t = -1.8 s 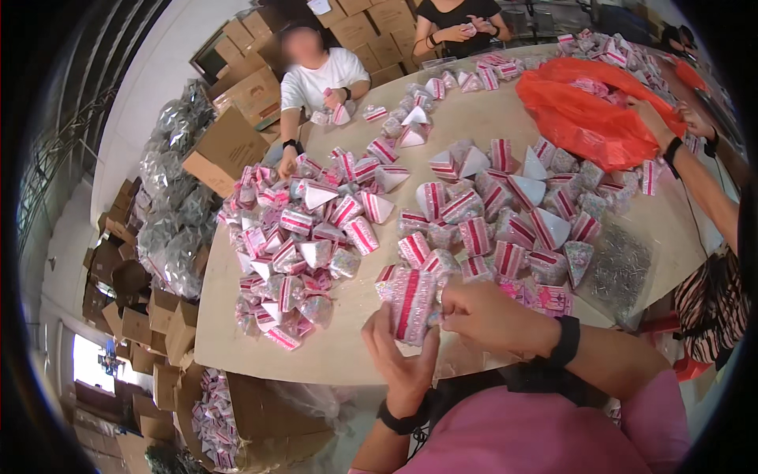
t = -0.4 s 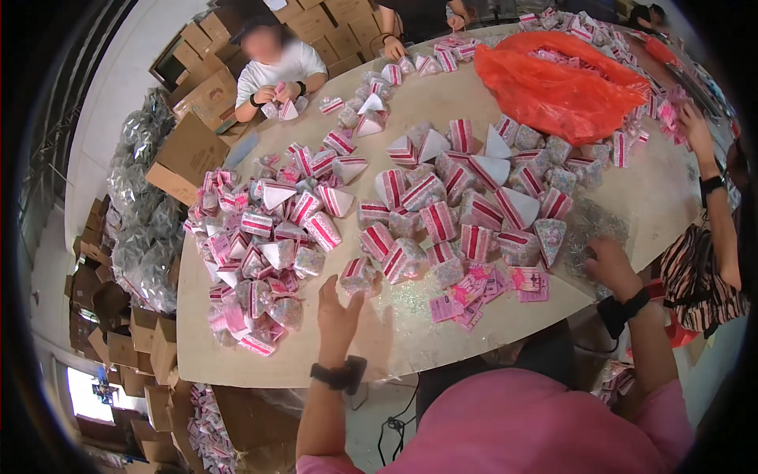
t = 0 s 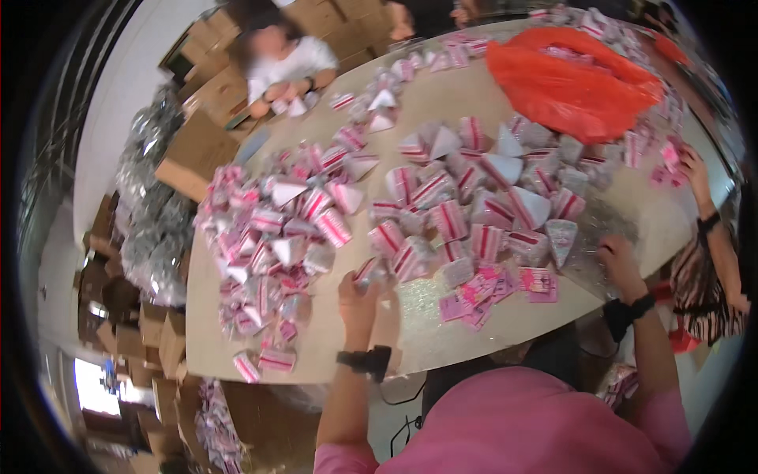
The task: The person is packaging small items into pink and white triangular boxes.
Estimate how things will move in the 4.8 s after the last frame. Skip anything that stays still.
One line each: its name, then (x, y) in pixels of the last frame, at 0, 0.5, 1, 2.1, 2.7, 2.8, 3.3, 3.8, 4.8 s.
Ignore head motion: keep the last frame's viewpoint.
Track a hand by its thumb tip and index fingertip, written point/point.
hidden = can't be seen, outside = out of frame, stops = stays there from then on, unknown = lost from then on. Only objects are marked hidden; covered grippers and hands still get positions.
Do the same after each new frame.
pink and white cake-slice box: (371, 274) (382, 279) (382, 279) (382, 279) (382, 279) (382, 279) (375, 276) (395, 301) (405, 295)
pink and white cake-slice box: (277, 359) (277, 359) (272, 339) hidden (318, 338) stops
left hand: (380, 283)/(354, 272) (249, 366)/(228, 379) (247, 332)/(235, 332) (320, 315)/(303, 299) (389, 319)/(373, 297) (390, 315)/(371, 294) (383, 286)/(353, 273) (387, 319)/(383, 295) (383, 316)/(398, 291)
right hand: (601, 254)/(602, 249) (615, 238)/(617, 239) (625, 231)/(626, 234) (608, 248)/(611, 244) (616, 247)/(616, 235) (619, 243)/(618, 232) (613, 240)/(614, 238) (590, 237)/(590, 235) (498, 293)/(497, 292)

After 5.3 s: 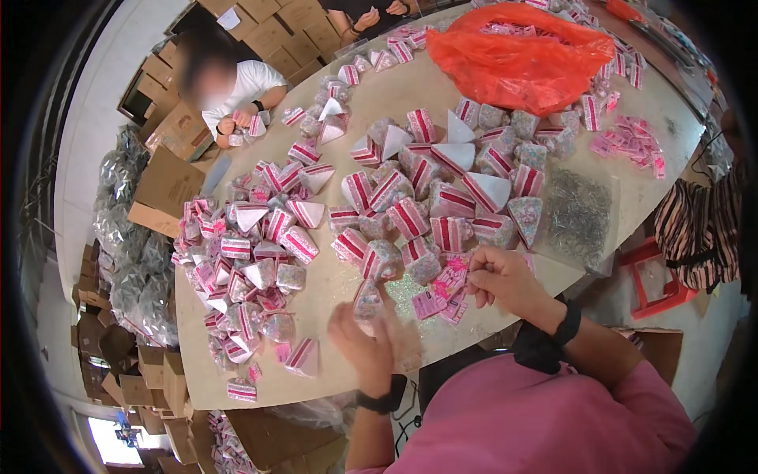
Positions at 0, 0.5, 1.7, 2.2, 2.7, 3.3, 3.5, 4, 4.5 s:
pink paper tag: hidden (426, 302) (410, 304) (429, 310) (434, 308) (419, 307) (424, 314) (452, 347) (434, 347)
left hand: (381, 318)/(355, 304) (429, 320)/(413, 290) (402, 318)/(425, 297) (404, 317)/(437, 303) (412, 309)/(440, 301) (409, 320)/(429, 312) (424, 330)/(431, 321) (420, 329)/(414, 323) (407, 332)/(403, 337)
right hand: (471, 278)/(471, 277) (469, 288)/(469, 288) (452, 289)/(453, 287) (447, 291)/(448, 285) (445, 307)/(445, 307) (434, 345)/(437, 341) (429, 359)/(432, 357) (418, 311)/(420, 313) (414, 324)/(418, 327)

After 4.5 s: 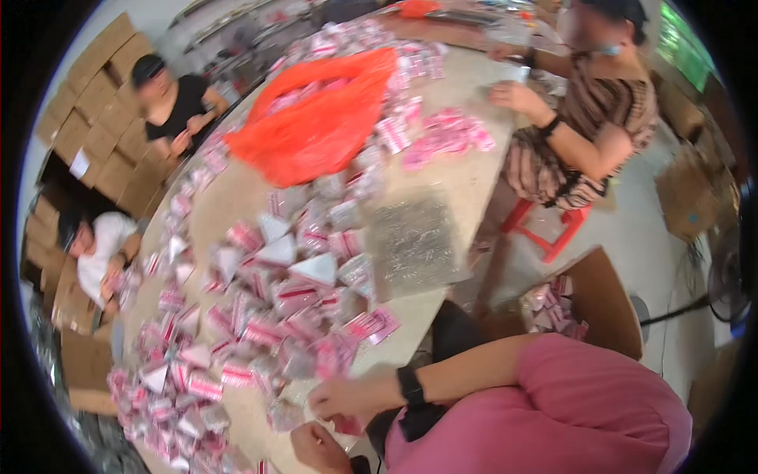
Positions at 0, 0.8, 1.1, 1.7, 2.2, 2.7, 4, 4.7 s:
left hand: (317, 422)/(317, 427) (355, 432)/(349, 430) (353, 421)/(353, 426) (303, 431)/(306, 434) (282, 405)/(260, 411) (286, 436)/(283, 415) (304, 433)/(262, 428) (310, 427)/(269, 428)
right hand: (316, 415)/(323, 414) (348, 426)/(341, 424) (350, 424)/(336, 419) (347, 419)/(344, 413) (348, 411)/(345, 407) (317, 418)/(309, 414) (302, 425)/(307, 421) (307, 418)/(310, 414)

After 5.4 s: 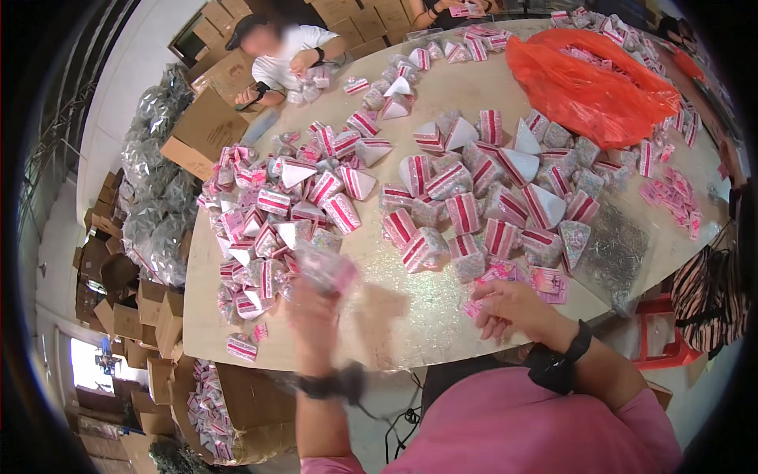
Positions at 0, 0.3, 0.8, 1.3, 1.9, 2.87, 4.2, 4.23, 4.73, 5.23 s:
pink paper tag: hidden hidden hidden hidden (488, 294) (452, 287) (481, 313) (482, 313) (478, 324) (497, 356)
left hand: (323, 297)/(310, 279) (359, 300)/(350, 285) (420, 304)/(421, 299) (465, 336)/(465, 331) (490, 300)/(483, 287) (449, 290)/(456, 289) (467, 305)/(464, 306) (468, 305)/(465, 307) (461, 312)/(461, 312) (468, 343)/(467, 318)
right hand: (483, 307)/(475, 301) (555, 276)/(546, 274) (586, 274)/(580, 273) (488, 325)/(483, 325) (527, 316)/(524, 320) (496, 299)/(493, 298) (482, 294)/(477, 296) (483, 294)/(478, 297) (476, 300)/(470, 305) (473, 332)/(474, 339)

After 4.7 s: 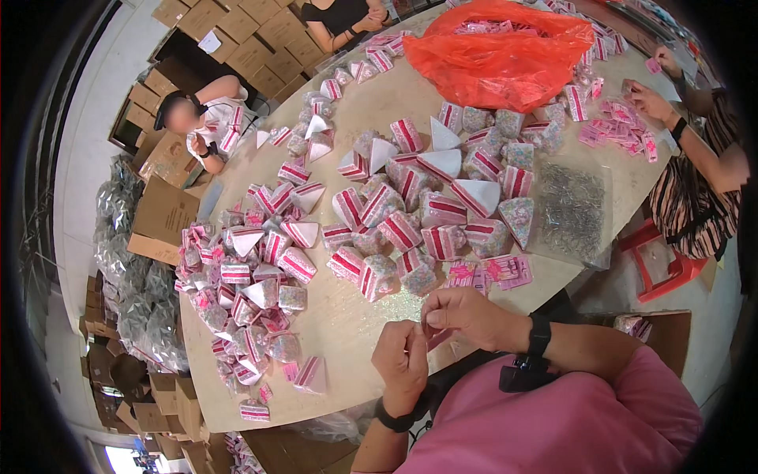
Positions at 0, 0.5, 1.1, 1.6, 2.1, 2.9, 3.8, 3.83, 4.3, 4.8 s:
pink and white cake-slice box: (416, 271) (416, 271) (416, 271) (416, 271) (416, 261) (395, 316) (395, 322) (395, 323) (401, 322) (415, 338)
pink paper tag: (437, 335) (467, 358) hidden hidden hidden hidden hidden hidden hidden hidden
left hand: (418, 329)/(416, 329) (435, 355)/(425, 332) (439, 344)/(436, 351) (434, 340)/(436, 352) (430, 260)/(401, 254) (417, 336)/(394, 308) (424, 340)/(375, 314) (424, 340)/(375, 314) (424, 340)/(382, 314) (424, 354)/(400, 333)
right hand: (427, 314)/(424, 320) (435, 344)/(439, 349) (442, 350)/(421, 330) (445, 349)/(447, 341) (454, 341)/(452, 333) (433, 330)/(427, 325) (440, 333)/(441, 331) (440, 333)/(441, 331) (439, 336)/(442, 328) (431, 347)/(420, 321)

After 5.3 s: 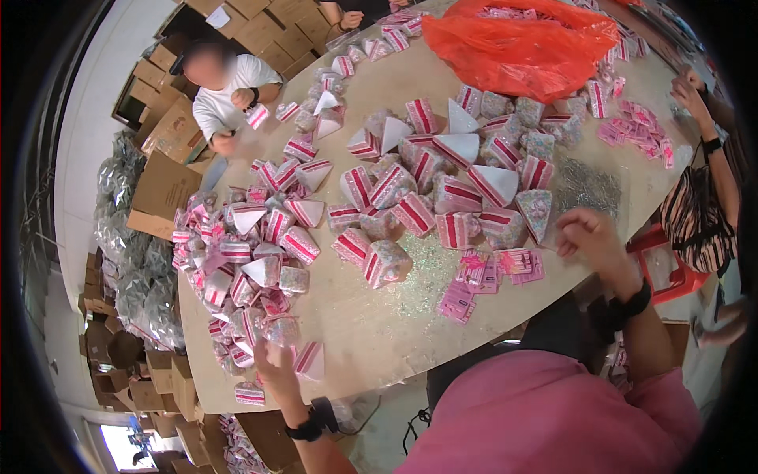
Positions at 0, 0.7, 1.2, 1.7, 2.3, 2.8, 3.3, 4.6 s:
pink paper tag: (457, 302) (457, 302) (457, 295) (447, 295) (441, 306) (439, 311) (420, 306) (447, 312)
left hand: (282, 351)/(257, 340) (331, 336)/(306, 324) (465, 307)/(446, 289) (444, 294)/(429, 298) (432, 305)/(431, 301) (427, 308)/(432, 303) (405, 300)/(414, 298) (434, 314)/(429, 310)
right hand: (565, 232)/(558, 229) (587, 231)/(585, 227) (584, 220)/(587, 215) (594, 199)/(595, 192) (571, 226)/(567, 225) (498, 277)/(496, 273) (475, 294)/(473, 295) (451, 307)/(451, 304)

